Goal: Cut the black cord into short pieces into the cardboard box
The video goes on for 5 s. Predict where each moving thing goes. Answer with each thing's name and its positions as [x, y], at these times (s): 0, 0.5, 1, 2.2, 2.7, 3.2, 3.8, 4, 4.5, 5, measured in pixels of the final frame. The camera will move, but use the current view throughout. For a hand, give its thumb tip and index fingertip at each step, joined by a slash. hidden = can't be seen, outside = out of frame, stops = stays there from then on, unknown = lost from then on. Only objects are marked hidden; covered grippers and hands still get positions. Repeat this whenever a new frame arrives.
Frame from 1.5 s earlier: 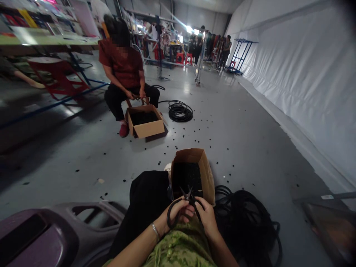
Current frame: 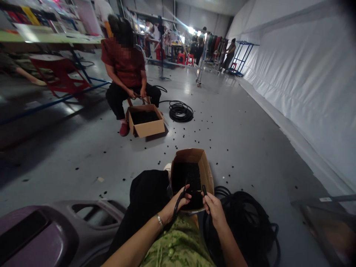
black-handled scissors: [182, 195] [183, 196] [184, 196] [189, 200] [190, 202] [190, 203] [189, 206] [189, 205] stops
long black cord: [205, 193] [202, 200] [201, 196] [200, 194] [200, 196] [199, 197] [197, 199] [197, 198] [197, 192] [204, 187]
left hand: [188, 201]/[189, 186] [190, 202]/[191, 189] [190, 203]/[190, 189] [189, 210]/[195, 192] [189, 213]/[196, 194] [188, 212]/[197, 195] [188, 214]/[195, 197] [189, 212]/[195, 199] [191, 207]/[194, 202] unknown
right hand: [203, 195]/[201, 194] [200, 195]/[197, 194] [200, 195]/[197, 192] [199, 195]/[196, 192] [198, 197]/[196, 201] [198, 199]/[198, 205] [196, 199]/[196, 205] [196, 198]/[195, 204] [197, 195]/[199, 202] [203, 187]/[206, 196]

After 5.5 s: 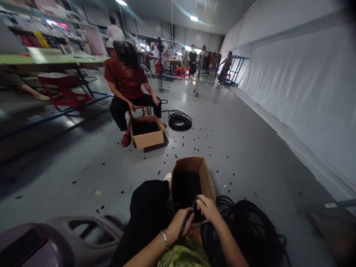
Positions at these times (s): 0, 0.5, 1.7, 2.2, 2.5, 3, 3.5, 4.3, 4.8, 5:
black-handled scissors: [191, 211] [185, 215] [191, 207] [191, 211] [193, 209] [193, 205] [194, 207] [194, 205] [194, 203] [194, 201]
long black cord: [197, 199] [193, 205] [197, 197] [197, 202] [198, 201] [199, 198] [199, 199] [200, 197] [200, 194] [201, 193]
left hand: [198, 212]/[198, 217] [195, 219]/[192, 226] [195, 211]/[196, 206] [195, 213]/[195, 210] [195, 211]/[195, 212] [195, 208]/[196, 204] [195, 210]/[196, 204] [199, 209]/[198, 203] [198, 206]/[197, 202] [197, 206]/[196, 198]
right hand: [196, 199]/[197, 206] [191, 207]/[195, 215] [197, 195]/[197, 202] [195, 201]/[196, 209] [196, 200]/[197, 207] [199, 198]/[195, 199] [198, 201]/[196, 199] [199, 199]/[198, 199] [199, 195]/[197, 194] [201, 193]/[199, 195]

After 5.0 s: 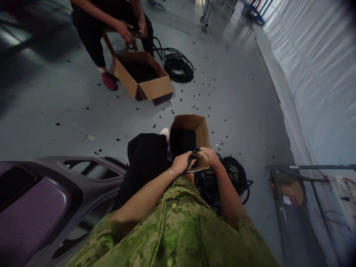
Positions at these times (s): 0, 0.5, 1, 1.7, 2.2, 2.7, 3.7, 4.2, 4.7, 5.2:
long black cord: [199, 151] [201, 151] [201, 152] [201, 151] [199, 151] [199, 151] [196, 152] [195, 153] [201, 161] [194, 158]
left hand: [194, 160]/[194, 154] [195, 166]/[196, 152] [195, 160]/[196, 155] [194, 161]/[197, 153] [191, 163]/[192, 153] [191, 163]/[192, 161] [190, 163]/[190, 160] [190, 160]/[190, 162] [194, 160]/[194, 155] [195, 158]/[195, 156]
right hand: [199, 151]/[196, 152] [201, 152]/[199, 156] [201, 152]/[199, 156] [201, 153]/[197, 153] [199, 152]/[196, 151] [199, 152]/[196, 150] [196, 153]/[197, 153] [195, 153]/[195, 156] [200, 158]/[200, 162] [192, 159]/[189, 157]

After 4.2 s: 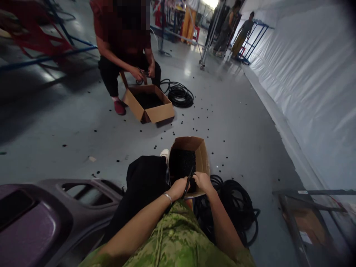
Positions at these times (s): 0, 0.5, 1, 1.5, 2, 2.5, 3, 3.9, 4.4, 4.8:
long black cord: [194, 176] [200, 185] [192, 181] [193, 185] [201, 181] [199, 175] [199, 177] [199, 177] [196, 178] [196, 177]
left hand: [189, 184]/[189, 186] [193, 183]/[193, 178] [194, 181]/[194, 179] [195, 190]/[195, 188] [192, 183]/[191, 175] [192, 189]/[195, 175] [192, 189]/[195, 177] [191, 188]/[190, 186] [190, 187]/[191, 183] [190, 187]/[189, 185]
right hand: [194, 176]/[194, 179] [199, 181]/[199, 186] [190, 182]/[187, 180] [191, 186]/[189, 189] [201, 179]/[197, 176] [200, 176]/[196, 174] [199, 178]/[197, 180] [199, 178]/[197, 181] stops

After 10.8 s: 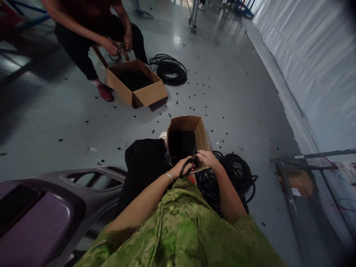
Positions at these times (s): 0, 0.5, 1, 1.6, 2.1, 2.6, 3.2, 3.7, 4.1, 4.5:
left hand: [193, 164]/[196, 160] [191, 165]/[192, 161] [190, 164]/[190, 162] [190, 164]/[190, 162] [190, 163]/[189, 161] [189, 161]/[189, 160] [191, 160]/[192, 154] [192, 166]/[195, 156] stops
right hand: [197, 153]/[198, 160] [196, 156]/[197, 155] [196, 156]/[198, 155] [197, 153]/[199, 153] [196, 154]/[198, 153] [194, 155]/[196, 155] [197, 156]/[193, 153] [199, 155]/[195, 155] [200, 156]/[200, 161] [200, 157]/[200, 162]

